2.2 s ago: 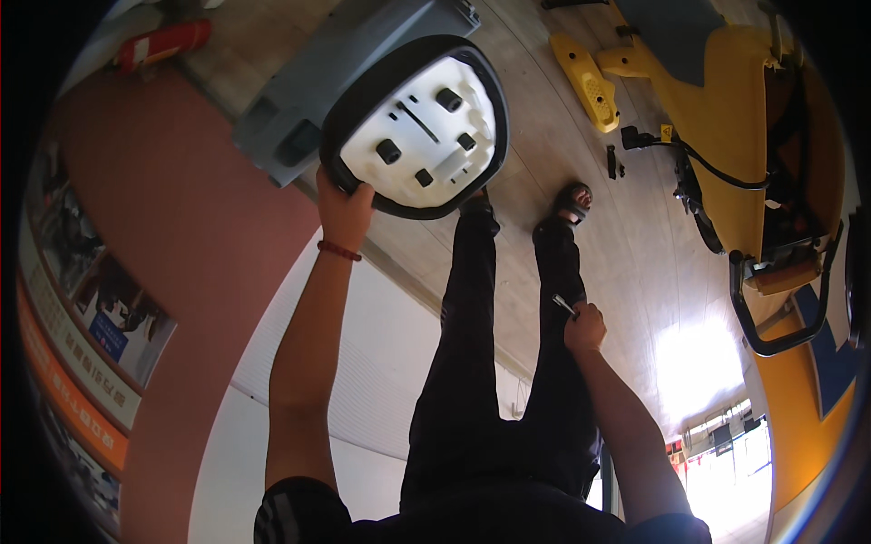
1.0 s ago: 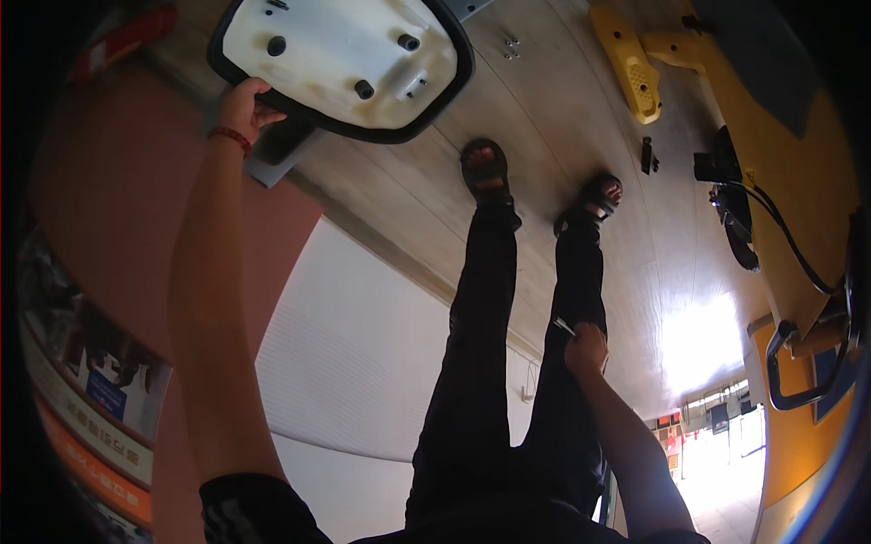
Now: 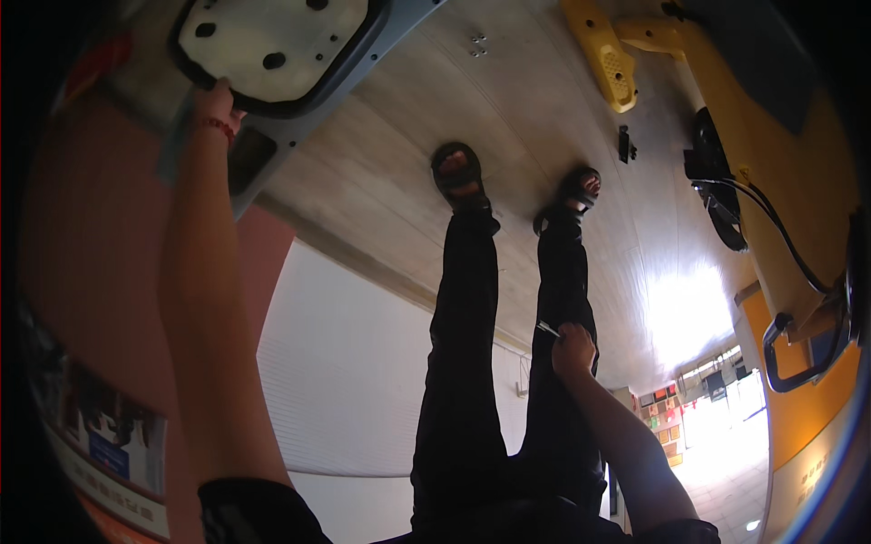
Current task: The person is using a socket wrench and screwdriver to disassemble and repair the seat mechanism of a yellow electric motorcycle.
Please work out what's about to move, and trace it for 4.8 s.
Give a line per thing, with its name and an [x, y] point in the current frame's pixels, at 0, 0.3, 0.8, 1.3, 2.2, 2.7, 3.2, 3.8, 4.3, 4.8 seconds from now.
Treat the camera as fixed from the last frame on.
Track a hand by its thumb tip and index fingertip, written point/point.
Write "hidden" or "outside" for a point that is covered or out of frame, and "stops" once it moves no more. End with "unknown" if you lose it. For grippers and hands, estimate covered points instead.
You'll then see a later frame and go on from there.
metal socket wrench: [550, 330] [543, 331] [548, 327] [572, 316] [602, 300] [605, 301] [612, 292] [590, 298] stops
left hand: [227, 77]/[221, 76] [229, 96]/[238, 99] [247, 99]/[252, 107] [417, 190]/[434, 181] unknown
right hand: [563, 338]/[561, 334] [557, 340]/[557, 336] [562, 335]/[563, 332] [587, 327]/[586, 321] [612, 313]/[610, 306] [612, 315]/[612, 308] [616, 307]/[617, 304] [595, 313]/[597, 308] stops

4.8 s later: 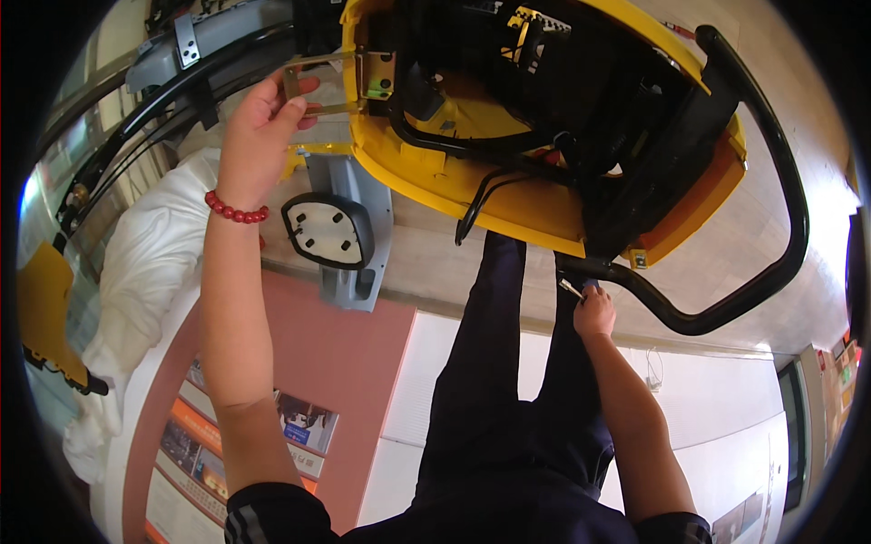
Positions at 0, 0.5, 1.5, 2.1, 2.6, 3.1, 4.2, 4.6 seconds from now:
metal socket wrench: [573, 290] [572, 292] [574, 291] [578, 291] [610, 282] [655, 363] [732, 363] [779, 349]
metal seat hinge bracket: [324, 84] [325, 89] [320, 81] [328, 68] [353, 55] hidden hidden hidden
left hand: [299, 99]/[305, 70] [317, 115]/[308, 82] [297, 89]/[300, 73] [285, 89]/[291, 72] [433, 324]/[428, 311] [430, 312]/[435, 307] [661, 273]/[647, 270] [722, 208]/[709, 208]
right hand: [585, 301]/[586, 295] [585, 302]/[585, 295] [587, 301]/[587, 296] [589, 300]/[589, 296] [606, 293]/[608, 293] [636, 368]/[636, 367] [721, 365]/[716, 365] [769, 352]/[765, 350]

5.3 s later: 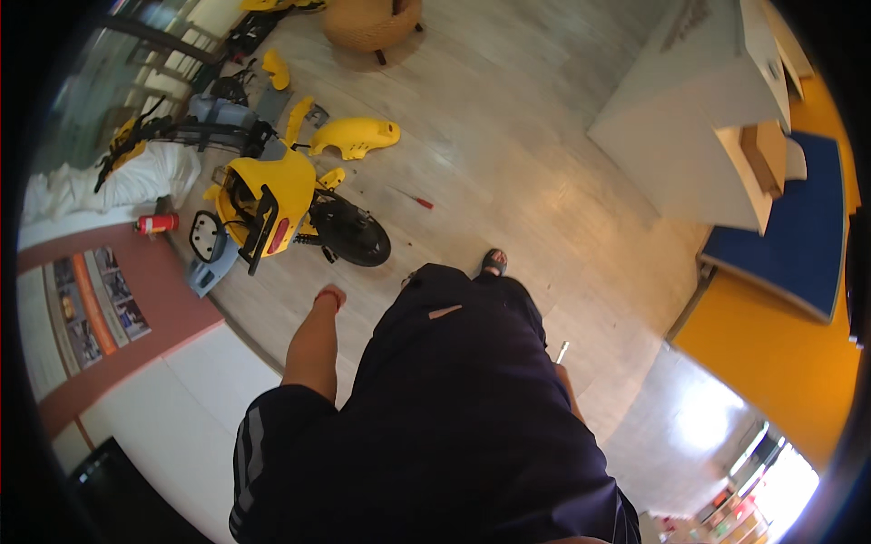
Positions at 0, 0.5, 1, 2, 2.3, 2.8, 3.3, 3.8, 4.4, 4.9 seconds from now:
metal socket wrench: [562, 355] [614, 191] [602, 166] [487, 5] outside outside outside outside outside outside
left hand: [343, 296]/[342, 299] [410, 265]/[411, 266] [394, 137]/[397, 138] [400, 117]/[404, 117] outside unknown
right hand: [543, 359]/[543, 362] [602, 206]/[602, 209] [593, 181]/[593, 185] [493, 15]/[498, 17] [486, 9]/[491, 9] outside outside outside outside outside

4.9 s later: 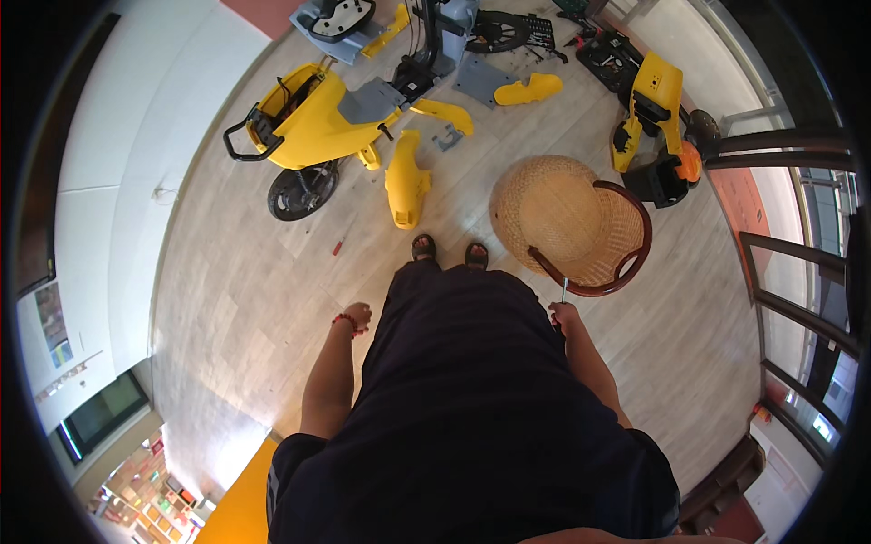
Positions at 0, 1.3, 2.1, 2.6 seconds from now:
metal socket wrench: [563, 291] [581, 166] [575, 89] [486, 84]
left hand: [369, 313]/[372, 308] [386, 197]/[389, 199] [500, 190]/[502, 202] [449, 190]/[448, 194]
right hand: [549, 306]/[550, 309] [564, 174]/[564, 183] [588, 93]/[598, 96] [495, 86]/[501, 87]

